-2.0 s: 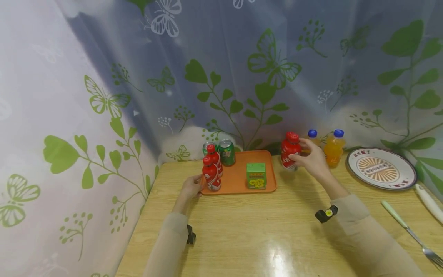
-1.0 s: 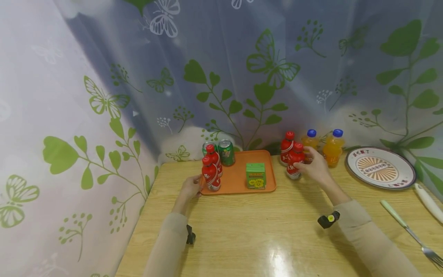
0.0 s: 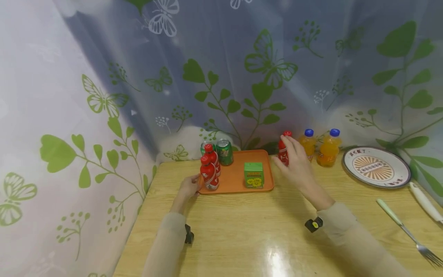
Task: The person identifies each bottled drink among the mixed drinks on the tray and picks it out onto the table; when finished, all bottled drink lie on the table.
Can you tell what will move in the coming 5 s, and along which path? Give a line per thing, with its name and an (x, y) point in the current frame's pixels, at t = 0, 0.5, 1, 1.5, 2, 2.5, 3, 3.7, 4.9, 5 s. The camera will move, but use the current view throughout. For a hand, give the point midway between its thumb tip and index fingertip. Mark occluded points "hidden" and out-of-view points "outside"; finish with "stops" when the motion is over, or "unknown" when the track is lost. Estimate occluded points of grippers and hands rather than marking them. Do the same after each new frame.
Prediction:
red drink bottle: (209, 174) (209, 174) (209, 174) (208, 172) (208, 173) (209, 174) (210, 169) (218, 159) (272, 154) (276, 155)
right hand: (275, 147) (235, 155) (216, 163) (209, 164) (208, 167) (208, 165) (209, 162) (218, 153) (270, 146) (274, 146)

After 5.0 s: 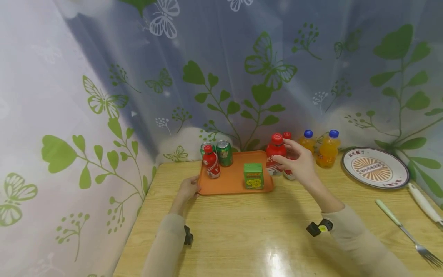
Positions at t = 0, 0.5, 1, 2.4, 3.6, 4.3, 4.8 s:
red drink bottle: (276, 155) (303, 159) (314, 161) stops
right hand: (274, 147) (299, 149) (309, 151) (281, 147) (210, 155) (208, 156) (208, 153)

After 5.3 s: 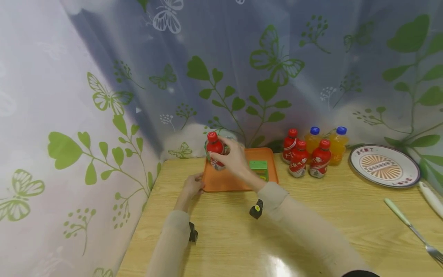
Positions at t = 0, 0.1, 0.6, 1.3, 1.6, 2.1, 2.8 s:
red drink bottle: (216, 151) (217, 150) (233, 148) (271, 148) (287, 150) (317, 156) (343, 161)
right hand: (214, 144) (215, 144) (231, 141) (268, 142) (285, 143) (312, 147) (338, 150)

